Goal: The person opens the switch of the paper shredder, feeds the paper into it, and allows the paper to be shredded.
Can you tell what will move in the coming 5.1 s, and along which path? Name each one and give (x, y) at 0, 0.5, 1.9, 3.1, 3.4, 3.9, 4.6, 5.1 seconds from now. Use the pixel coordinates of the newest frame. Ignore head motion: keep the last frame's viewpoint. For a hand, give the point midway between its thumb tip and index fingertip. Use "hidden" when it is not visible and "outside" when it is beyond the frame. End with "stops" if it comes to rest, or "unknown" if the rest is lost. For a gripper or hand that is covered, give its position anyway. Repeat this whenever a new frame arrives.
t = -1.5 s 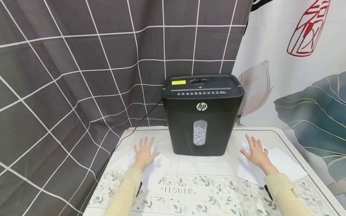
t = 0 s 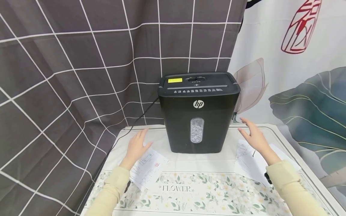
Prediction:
left hand: (152, 134) (158, 125) (169, 106) (197, 82) (202, 77) (202, 71) (196, 71) (195, 75)
right hand: (243, 124) (247, 118) (232, 75) (223, 80) stops

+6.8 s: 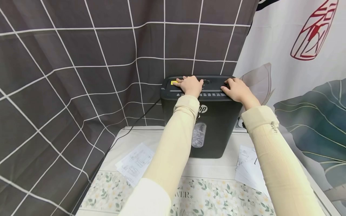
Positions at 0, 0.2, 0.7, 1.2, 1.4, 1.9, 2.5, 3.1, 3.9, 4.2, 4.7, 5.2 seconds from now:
left hand: (199, 78) (199, 78) (200, 78) (199, 78) (199, 78) (199, 78) (199, 78) (201, 81) (205, 84) (203, 84) (200, 88) (192, 91)

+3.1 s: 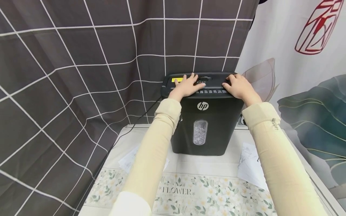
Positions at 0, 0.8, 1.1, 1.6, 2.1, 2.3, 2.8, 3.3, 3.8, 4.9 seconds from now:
left hand: (202, 78) (206, 81) (204, 81) (201, 85) (193, 89) (190, 93) (177, 107) (161, 126) (145, 146) (133, 157)
right hand: (229, 80) (229, 80) (229, 80) (230, 81) (223, 89) (221, 94) (216, 109) (211, 123) (209, 140) (176, 163)

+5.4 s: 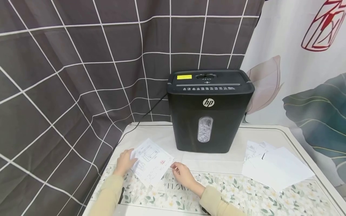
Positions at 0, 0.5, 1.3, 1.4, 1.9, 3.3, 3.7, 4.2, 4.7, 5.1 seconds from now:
white sheet with technical drawing and red stamp: (151, 161) (151, 161) (155, 159) (155, 159) (154, 160) (154, 161) (150, 158) (147, 154) (149, 153) (151, 152)
left hand: (136, 154) (139, 151) (140, 153) (140, 153) (140, 154) (132, 153) (128, 152) (127, 154) (128, 155) (130, 154)
right hand: (173, 170) (177, 166) (182, 166) (183, 166) (183, 167) (185, 164) stops

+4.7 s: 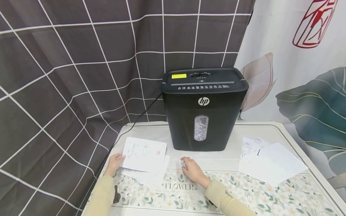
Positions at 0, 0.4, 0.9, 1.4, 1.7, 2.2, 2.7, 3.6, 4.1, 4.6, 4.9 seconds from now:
white sheet with technical drawing and red stamp: (144, 155) (146, 154) (155, 150) (166, 148) (173, 145) (182, 145) (192, 144) (200, 126) (200, 102) (199, 80) (200, 67)
left hand: (125, 157) (127, 155) (135, 151) (146, 149) (152, 148) (160, 152) (170, 150) (175, 130) (172, 107) (170, 86) (170, 73)
right hand: (183, 164) (183, 162) (183, 156) (187, 148) (193, 146) (203, 145) (214, 144) (226, 125) (232, 105) (234, 84) (236, 70)

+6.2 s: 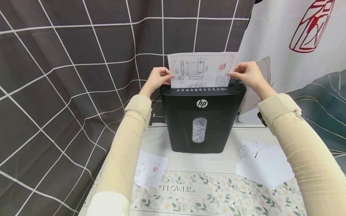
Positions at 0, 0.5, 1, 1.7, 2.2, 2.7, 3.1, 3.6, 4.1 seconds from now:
white sheet with technical drawing and red stamp: (201, 71) (201, 73) (200, 76) (199, 81) (199, 85) hidden hidden hidden hidden
left hand: (175, 77) (175, 80) (175, 81) (180, 79) (182, 80) (182, 78) (179, 76) (173, 84) (167, 99)
right hand: (233, 75) (232, 79) (232, 79) (230, 76) (227, 77) (228, 74) (227, 74) (226, 79) (216, 102)

